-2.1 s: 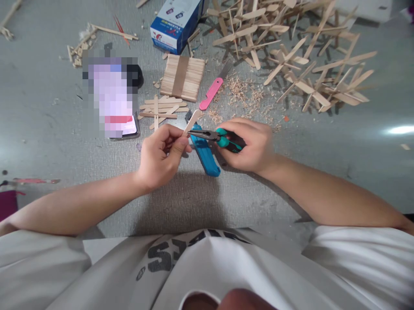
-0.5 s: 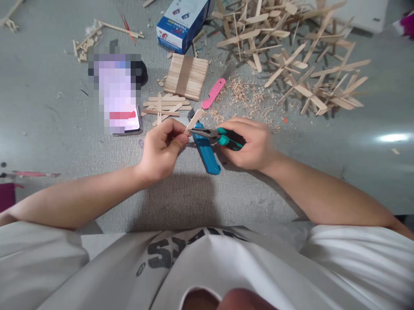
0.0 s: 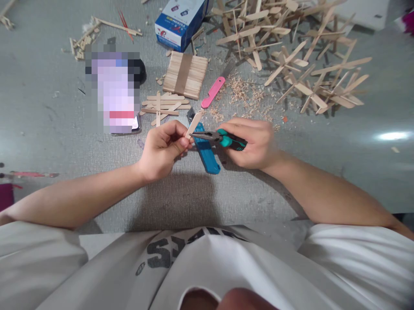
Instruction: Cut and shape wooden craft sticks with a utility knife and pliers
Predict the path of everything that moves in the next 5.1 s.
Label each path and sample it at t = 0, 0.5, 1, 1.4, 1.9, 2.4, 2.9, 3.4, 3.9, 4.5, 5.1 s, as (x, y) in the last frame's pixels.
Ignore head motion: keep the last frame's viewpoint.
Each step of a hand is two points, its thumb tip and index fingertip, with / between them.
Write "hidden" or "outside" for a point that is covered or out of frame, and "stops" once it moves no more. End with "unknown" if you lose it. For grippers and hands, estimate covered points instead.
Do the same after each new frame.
pliers with green and black handles: (223, 139) (224, 139) (220, 144) (218, 145) (224, 139) (225, 139) (226, 134) (232, 127) (235, 122) (233, 126) (231, 140)
notched wooden craft stick: (190, 132) (191, 133) (185, 138) (184, 139) (190, 125) (190, 128) (191, 127) (196, 129) (198, 127) (196, 131) (199, 153)
left hand: (200, 141)/(186, 145) (201, 142)/(186, 148) (193, 132)/(183, 141) (190, 132)/(182, 143) (195, 133)/(190, 132) (195, 137)/(190, 136) (200, 140)/(192, 134) (201, 142)/(197, 132) (203, 144)/(197, 135) (194, 138)/(192, 138) (184, 137)/(195, 147)
right hand: (223, 143)/(215, 140) (222, 145)/(218, 143) (221, 150)/(214, 145) (221, 153)/(212, 151) (225, 149)/(217, 147) (226, 154)/(223, 155) (230, 141)/(221, 132) (228, 130)/(231, 119) (234, 122)/(234, 111) (225, 129)/(225, 121) (226, 141)/(222, 135)

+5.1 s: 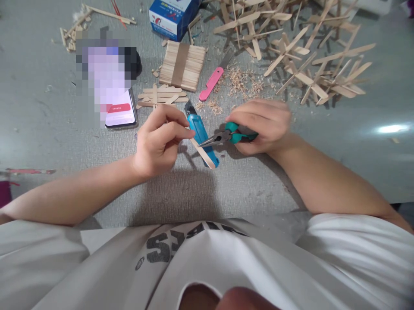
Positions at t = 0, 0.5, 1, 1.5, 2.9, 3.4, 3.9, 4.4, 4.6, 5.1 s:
pliers with green and black handles: (230, 133) (233, 126) (229, 117) (226, 116) (221, 148) (228, 113) (224, 124) stops
notched wooden craft stick: (197, 146) (199, 133) (193, 119) (189, 111) (195, 116) (191, 113) (196, 120) (197, 118) (196, 118) (197, 121)
left hand: (181, 129)/(193, 140) (191, 132)/(192, 135) (190, 123)/(183, 126) (187, 119)/(180, 107) (195, 116)/(184, 115) (182, 107)/(178, 110) (191, 117)/(186, 117) stops
right hand: (224, 134)/(220, 129) (228, 128)/(224, 119) (225, 120)/(224, 114) (224, 120)/(222, 111) (226, 145)/(215, 129) (225, 121)/(222, 111) (219, 129)/(214, 119) stops

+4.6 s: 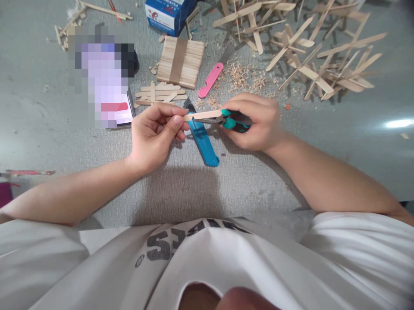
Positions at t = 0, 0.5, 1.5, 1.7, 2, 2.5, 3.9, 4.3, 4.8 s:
left hand: (188, 113)/(181, 116) (190, 116)/(183, 114) (184, 122)/(175, 112) (185, 123)/(177, 112) (179, 119)/(171, 108) (182, 120)/(173, 110) (178, 115)/(176, 115) (185, 112)/(181, 123) (193, 115)/(182, 128)
right hand: (218, 127)/(214, 116) (220, 127)/(214, 116) (219, 126)/(216, 116) (217, 126)/(216, 115) (216, 129)/(215, 117) (215, 134)/(214, 120) (215, 134)/(215, 124) (213, 135)/(215, 124) (217, 129)/(214, 120)

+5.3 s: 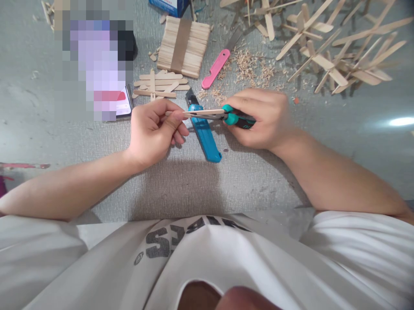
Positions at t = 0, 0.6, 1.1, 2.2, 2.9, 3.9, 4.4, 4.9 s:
pliers with green and black handles: (228, 115) (227, 115) (228, 116) (231, 122) (235, 105) (229, 118) stops
notched wooden craft stick: (195, 113) (195, 112) (196, 112) (199, 126) (186, 97) (198, 118) (196, 116) (197, 119)
left hand: (194, 107)/(183, 121) (195, 107)/(183, 121) (194, 111)/(187, 121) (206, 116)/(188, 132) (183, 91)/(176, 116) (194, 114)/(188, 128) (190, 111)/(185, 125) (189, 116)/(186, 129)
right hand: (220, 124)/(217, 114) (220, 122)/(217, 115) (222, 122)/(224, 124) (221, 128)/(220, 122) (231, 116)/(230, 114) (217, 128)/(218, 120) stops

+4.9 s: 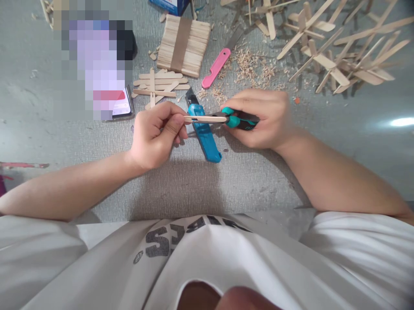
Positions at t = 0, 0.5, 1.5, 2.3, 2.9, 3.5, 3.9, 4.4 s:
pliers with green and black handles: (230, 118) (229, 118) (229, 112) (228, 116) (227, 117) (227, 116) (235, 99) (230, 101)
notched wooden craft stick: (197, 119) (196, 119) (193, 110) (195, 118) (195, 119) (196, 119) (197, 113) (198, 115)
left hand: (189, 116)/(186, 129) (190, 115)/(188, 127) (187, 106)/(183, 123) (189, 114)/(186, 126) (190, 113)/(187, 127) (190, 110)/(188, 125) (184, 113)/(191, 111) (195, 119)/(196, 108)
right hand: (219, 128)/(216, 120) (219, 128)/(217, 120) (226, 122)/(220, 114) (226, 123)/(219, 119) (228, 123)/(220, 119) (225, 124)/(221, 119) (229, 112)/(226, 92) (226, 113)/(222, 96)

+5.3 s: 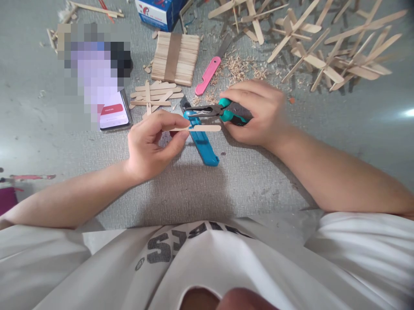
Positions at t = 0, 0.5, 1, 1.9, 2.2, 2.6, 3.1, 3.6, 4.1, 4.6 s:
pliers with green and black handles: (222, 109) (235, 98) (222, 115) (225, 119) (227, 116) (223, 116) (266, 71) (228, 109) (222, 118) (221, 117)
notched wooden craft stick: (194, 128) (186, 116) (184, 116) (184, 119) (185, 118) (186, 116) (183, 113) (191, 125) (188, 124) (185, 117)
left hand: (186, 133)/(189, 130) (184, 121)/(180, 114) (182, 120)/(181, 114) (190, 122)/(182, 122) (187, 123)/(182, 123) (178, 116)/(181, 115) (181, 115)/(178, 115) (189, 120)/(181, 125) (186, 124)/(179, 126) (185, 117)/(171, 115)
right hand: (222, 120)/(215, 104) (225, 113)/(226, 85) (217, 122)/(214, 108) (224, 122)/(219, 116) (226, 119)/(223, 115) (228, 119)/(224, 112) (255, 90)/(259, 80) (223, 114)/(220, 106) (227, 121)/(217, 112) (224, 123)/(216, 113)

